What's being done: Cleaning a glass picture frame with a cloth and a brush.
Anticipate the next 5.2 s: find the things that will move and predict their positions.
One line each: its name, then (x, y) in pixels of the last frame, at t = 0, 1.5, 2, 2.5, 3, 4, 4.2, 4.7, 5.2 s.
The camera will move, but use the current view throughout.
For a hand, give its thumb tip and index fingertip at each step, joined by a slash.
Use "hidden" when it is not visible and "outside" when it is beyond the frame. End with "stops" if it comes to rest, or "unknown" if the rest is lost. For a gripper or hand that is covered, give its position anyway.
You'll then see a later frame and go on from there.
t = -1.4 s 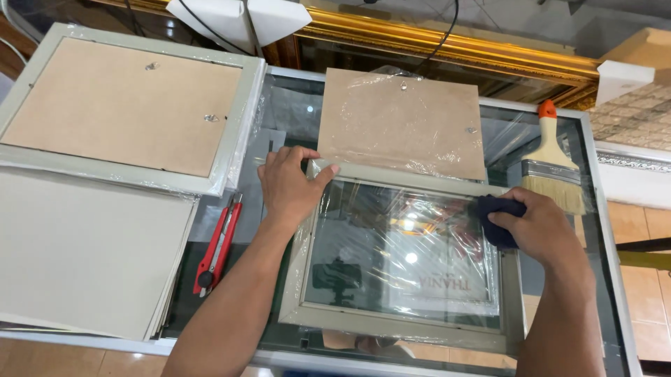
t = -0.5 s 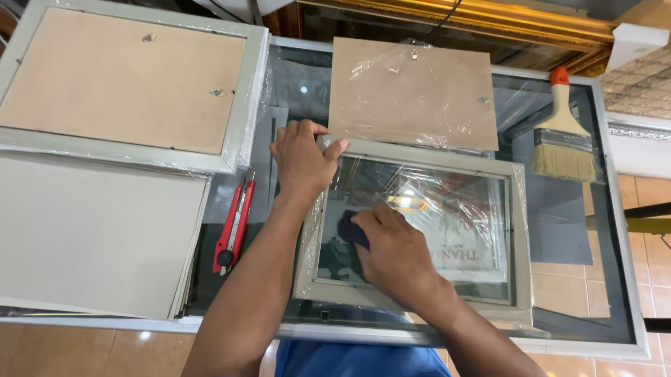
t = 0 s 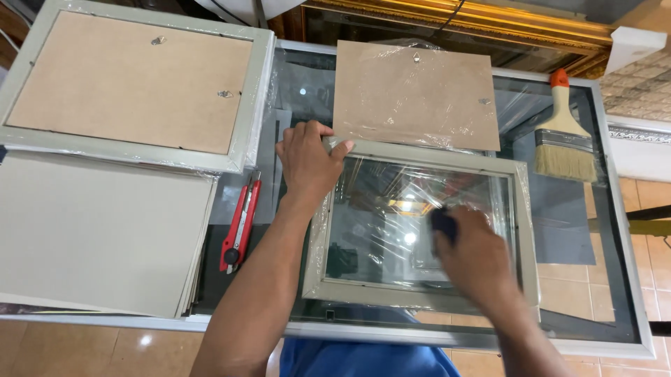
dark navy cleaning cloth: (443, 225) (437, 203) (433, 203) (435, 206) (427, 204) (518, 188) (446, 196) (481, 195) (378, 183)
left hand: (349, 147)/(329, 138) (432, 208)/(426, 185) (428, 203)/(419, 183) (433, 188)/(430, 185) (432, 188)/(421, 178) (508, 198)/(494, 182) (440, 198)/(426, 186) (481, 207)/(464, 190) (383, 194)/(366, 180)
right hand: (437, 240)/(446, 221) (430, 214)/(454, 175) (431, 215)/(441, 191) (431, 223)/(435, 205) (466, 196)/(459, 174) (516, 192)/(514, 167) stops

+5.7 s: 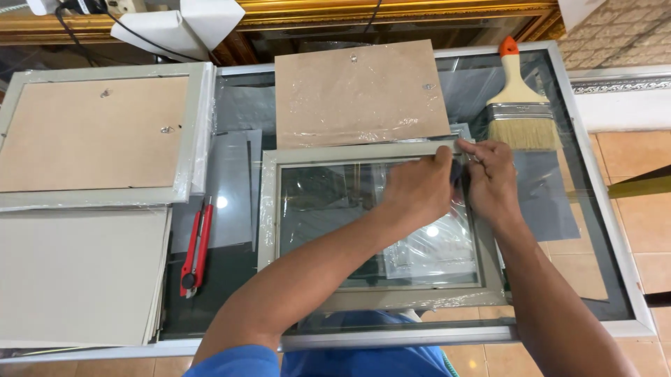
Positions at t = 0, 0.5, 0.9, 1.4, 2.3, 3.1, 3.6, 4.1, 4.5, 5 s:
dark navy cleaning cloth: (455, 172) (466, 260) (314, 272) (468, 233) (444, 187) (422, 156) (318, 187) (464, 168) (450, 252) (401, 226)
left hand: (443, 184)/(435, 167) (444, 265)/(457, 246) (284, 266)/(323, 268) (437, 238)/(459, 224) (439, 209)/(434, 192) (443, 177)/(437, 163) (322, 191)/(305, 179) (452, 179)/(446, 169) (442, 255)/(448, 234) (380, 216)/(347, 139)
right hand: (477, 166)/(459, 143) (468, 165)/(460, 145) (465, 164)/(460, 144) (470, 164)/(461, 144) (465, 166)/(459, 143) (468, 165)/(459, 143) (472, 164)/(462, 143) (480, 164)/(461, 145) (475, 162)/(464, 144) (414, 227)/(403, 190)

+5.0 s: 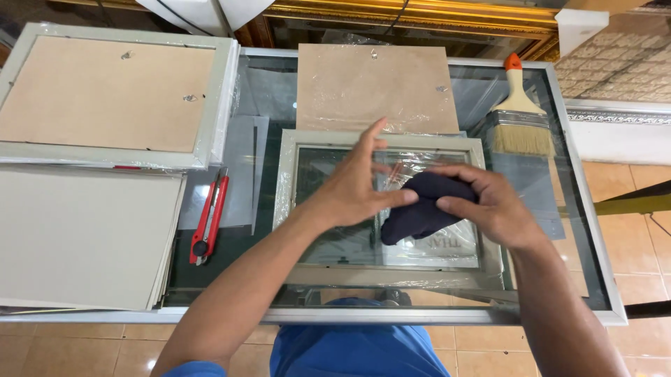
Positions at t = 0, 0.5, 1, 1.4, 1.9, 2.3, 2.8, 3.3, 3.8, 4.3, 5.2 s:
dark navy cleaning cloth: (425, 207) (370, 197) (444, 179) (316, 168) (353, 251) (393, 226) (457, 205) (309, 182) (364, 183) (420, 171) (430, 198)
left hand: (414, 192)/(381, 119) (298, 137)/(291, 132) (300, 140)/(293, 136) (288, 139)/(291, 135) (298, 139)/(292, 135) (298, 138)/(291, 134) (300, 139)/(292, 135) (301, 140)/(293, 137) (295, 136)/(292, 137) (304, 141)/(292, 137) (296, 139)/(291, 136)
right hand: (438, 208)/(429, 174) (366, 207)/(385, 185) (434, 184)/(457, 174) (316, 172)/(332, 154) (361, 261)/(362, 236) (394, 236)/(391, 212) (451, 204)/(465, 185) (312, 190)/(318, 163) (369, 190)/(374, 161) (419, 171)/(428, 152) (429, 199)/(437, 179)

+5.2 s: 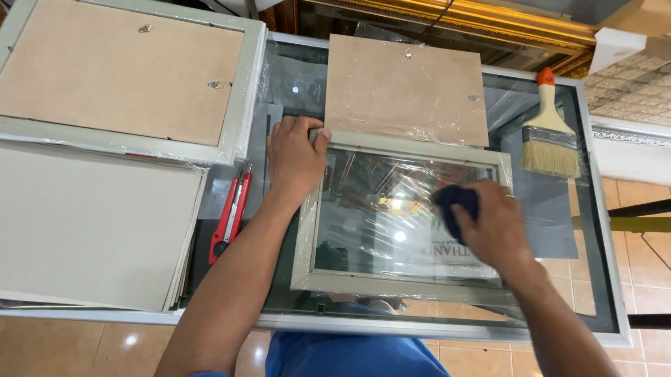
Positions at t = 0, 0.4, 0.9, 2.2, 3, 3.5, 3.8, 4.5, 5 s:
dark navy cleaning cloth: (456, 208) (360, 182) (490, 212) (341, 192) (334, 191) (465, 253) (326, 218) (338, 156) (483, 194)
right hand: (455, 209)/(465, 190) (365, 190)/(377, 167) (486, 214)/(503, 198) (354, 198)/(357, 174) (346, 200)/(335, 179) (467, 261)/(450, 240) (338, 223)/(325, 203) (344, 169)/(352, 151) (488, 199)/(489, 182)

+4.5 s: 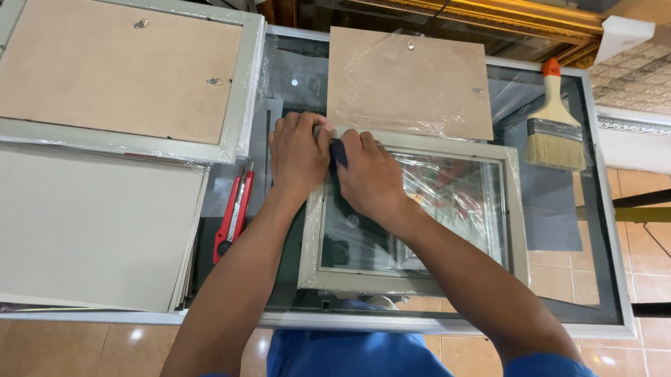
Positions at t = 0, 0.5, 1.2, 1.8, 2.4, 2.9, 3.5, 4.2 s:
dark navy cleaning cloth: (339, 154) (487, 190) (332, 242) (362, 194) (411, 185) (495, 196) (427, 177) (343, 184)
left hand: (330, 131)/(322, 127) (337, 139)/(320, 127) (340, 138)/(320, 127) (342, 139)/(322, 128) (342, 136)/(322, 126) (341, 133)/(324, 126) (329, 129)/(326, 127) (323, 125)/(325, 125)
right hand: (345, 167)/(354, 149) (492, 195)/(492, 178) (346, 246)/(336, 227) (367, 187)/(379, 167) (411, 173)/(424, 159) (489, 182)/(502, 172) (427, 171)/(435, 155) (344, 189)/(342, 172)

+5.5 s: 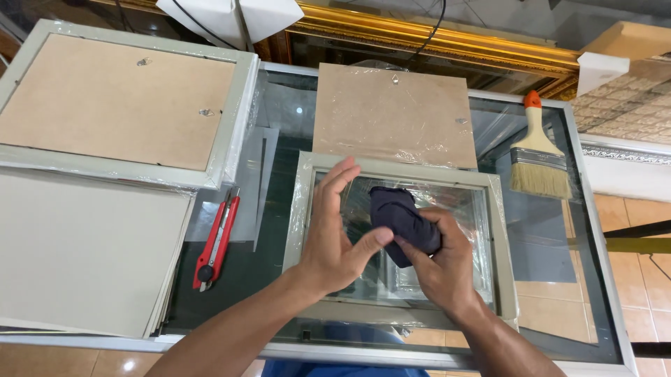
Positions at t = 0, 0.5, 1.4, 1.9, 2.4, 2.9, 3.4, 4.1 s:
dark navy cleaning cloth: (402, 222) (391, 236) (364, 215) (316, 192) (482, 207) (330, 199) (482, 204) (409, 195)
left hand: (392, 239)/(372, 179) (383, 222)/(388, 213) (375, 207)/(355, 206) (329, 176)/(303, 169) (490, 213)/(456, 196) (343, 193)/(313, 186) (491, 204)/(463, 195) (422, 193)/(395, 186)
right hand: (402, 243)/(415, 222) (408, 252)/(403, 232) (410, 223)/(421, 221) (487, 191)/(501, 185) (492, 192)/(494, 185) (486, 195)/(494, 183) stops

